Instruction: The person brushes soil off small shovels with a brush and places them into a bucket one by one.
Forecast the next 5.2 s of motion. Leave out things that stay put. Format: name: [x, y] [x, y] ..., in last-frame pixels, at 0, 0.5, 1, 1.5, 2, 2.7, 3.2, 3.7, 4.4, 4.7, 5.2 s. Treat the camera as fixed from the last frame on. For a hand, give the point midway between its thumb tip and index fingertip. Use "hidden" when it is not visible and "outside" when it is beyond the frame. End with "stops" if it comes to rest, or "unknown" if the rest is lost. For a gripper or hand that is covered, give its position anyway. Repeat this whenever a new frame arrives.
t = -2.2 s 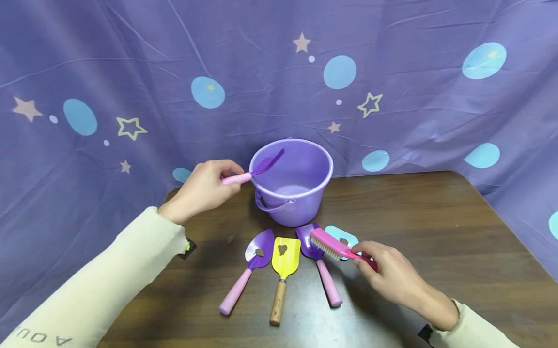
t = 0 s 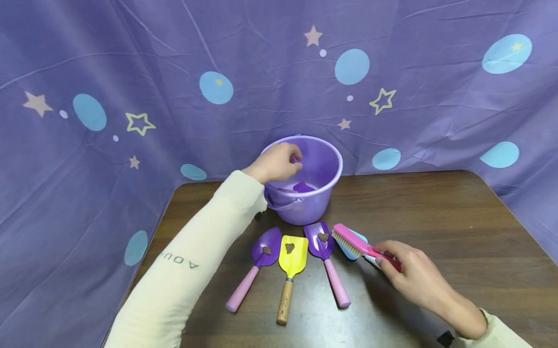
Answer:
pink brush: [362, 246] [361, 247] [357, 248] [358, 248] [354, 248] [348, 249] [345, 250] [334, 249] [297, 256] [278, 265] [272, 268]
purple pointed shovel with pink handle: [256, 266] [256, 266] [256, 266] [256, 266] [256, 266] [256, 267] [254, 268] [249, 269] [244, 274] [243, 277] [239, 278]
left hand: [294, 164] [272, 166] [260, 199] [249, 235] [244, 262] [247, 277] [243, 279] [237, 280] [232, 286] [231, 289] [227, 291]
right hand: [368, 256] [368, 255] [362, 257] [363, 257] [360, 258] [355, 259] [351, 260] [341, 258] [303, 264] [285, 272] [275, 274]

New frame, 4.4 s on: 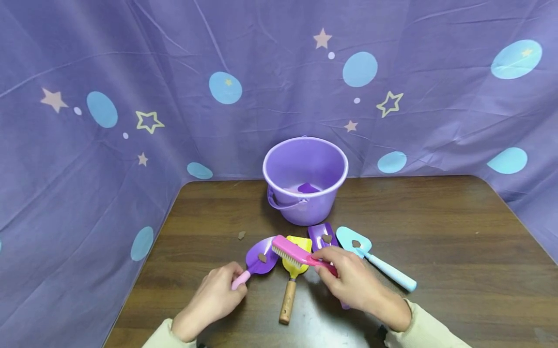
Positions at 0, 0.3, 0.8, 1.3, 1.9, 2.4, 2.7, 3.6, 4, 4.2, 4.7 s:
pink brush: [302, 256] [283, 264] [277, 267] [280, 248] [279, 241] [267, 267] [278, 255] [303, 230] [305, 235] [304, 236] [297, 239]
right hand: [307, 264] [289, 272] [279, 274] [281, 256] [281, 248] [272, 273] [280, 264] [306, 237] [307, 242] [307, 243] [300, 247]

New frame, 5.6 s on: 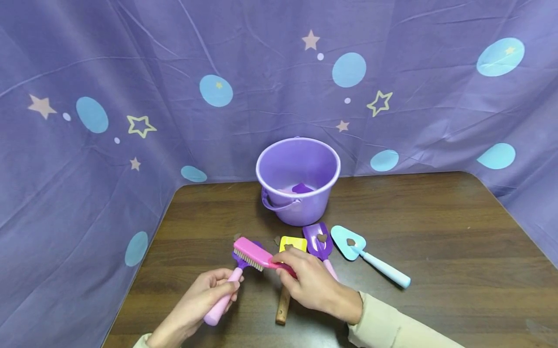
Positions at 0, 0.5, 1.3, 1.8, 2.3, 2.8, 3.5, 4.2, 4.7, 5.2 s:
pink brush: [264, 258] [276, 248] [257, 261] [268, 253] [278, 247] [286, 246] [310, 246] [336, 248] [350, 244] [354, 243]
purple pointed shovel with pink handle: [238, 272] [239, 274] [240, 274] [241, 275] [241, 276] [236, 275] [221, 250] [231, 191] [260, 177] [277, 178]
left hand: [236, 285] [233, 289] [236, 287] [236, 290] [235, 292] [229, 286] [213, 259] [222, 197] [248, 181] [265, 178]
right hand: [268, 266] [277, 256] [264, 268] [271, 262] [280, 255] [288, 254] [315, 256] [342, 259] [354, 255] [359, 255]

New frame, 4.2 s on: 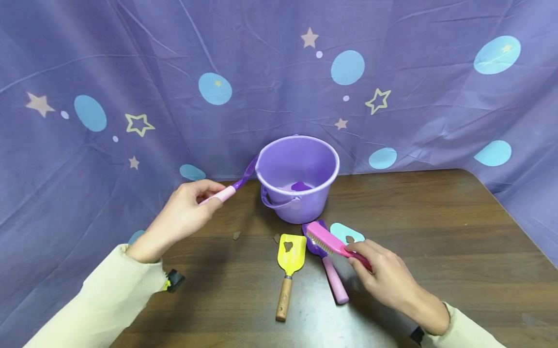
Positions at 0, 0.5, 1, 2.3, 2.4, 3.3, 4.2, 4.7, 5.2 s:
pink brush: [336, 246] [350, 242] [354, 240] [370, 237] [371, 236] [371, 235] [367, 236] stops
purple pointed shovel with pink handle: [231, 189] [259, 175] [277, 176] [278, 185] stops
left hand: [222, 195] [248, 179] [264, 176] [266, 194] [266, 205] [258, 269] [281, 288] [279, 290] [272, 292]
right hand: [341, 256] [354, 252] [358, 252] [374, 248] stops

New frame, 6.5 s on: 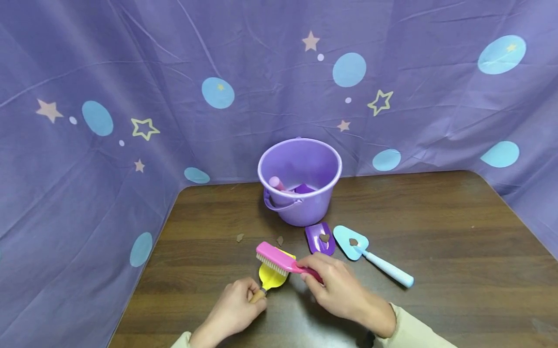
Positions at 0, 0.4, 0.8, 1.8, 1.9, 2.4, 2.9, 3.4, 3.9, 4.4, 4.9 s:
pink brush: [287, 262] [281, 277] [282, 273] [279, 260] [275, 275] [286, 267] [297, 251] [308, 238] [311, 239] [311, 241] [294, 254]
right hand: [294, 271] [285, 286] [286, 281] [284, 269] [281, 279] [289, 275] [298, 259] [310, 247] [313, 246] [313, 249] [300, 263]

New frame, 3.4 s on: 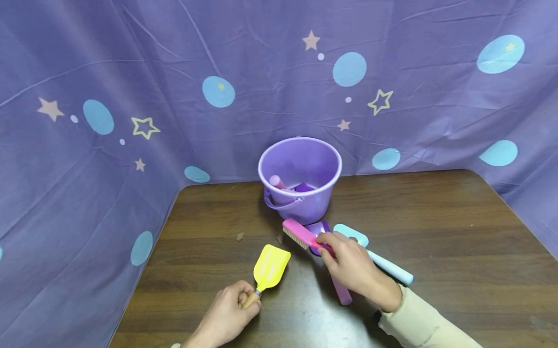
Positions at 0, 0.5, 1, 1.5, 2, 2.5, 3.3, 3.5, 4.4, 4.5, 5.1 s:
pink brush: [308, 237] [311, 237] [311, 239] [295, 252] [279, 271] [297, 255] [281, 271] [285, 266] [309, 250] [312, 250] [335, 248]
yellow shovel with wooden handle: [259, 290] [261, 286] [264, 285] [265, 285] [261, 285] [259, 285] [260, 285] [259, 286] [254, 284] [252, 283] [239, 257]
left hand: [251, 303] [257, 304] [261, 304] [260, 301] [258, 298] [257, 301] [257, 300] [257, 302] [251, 297] [249, 294] [231, 262]
right hand: [310, 245] [313, 244] [313, 247] [300, 261] [286, 280] [300, 267] [289, 280] [292, 276] [312, 259] [314, 259] [340, 257]

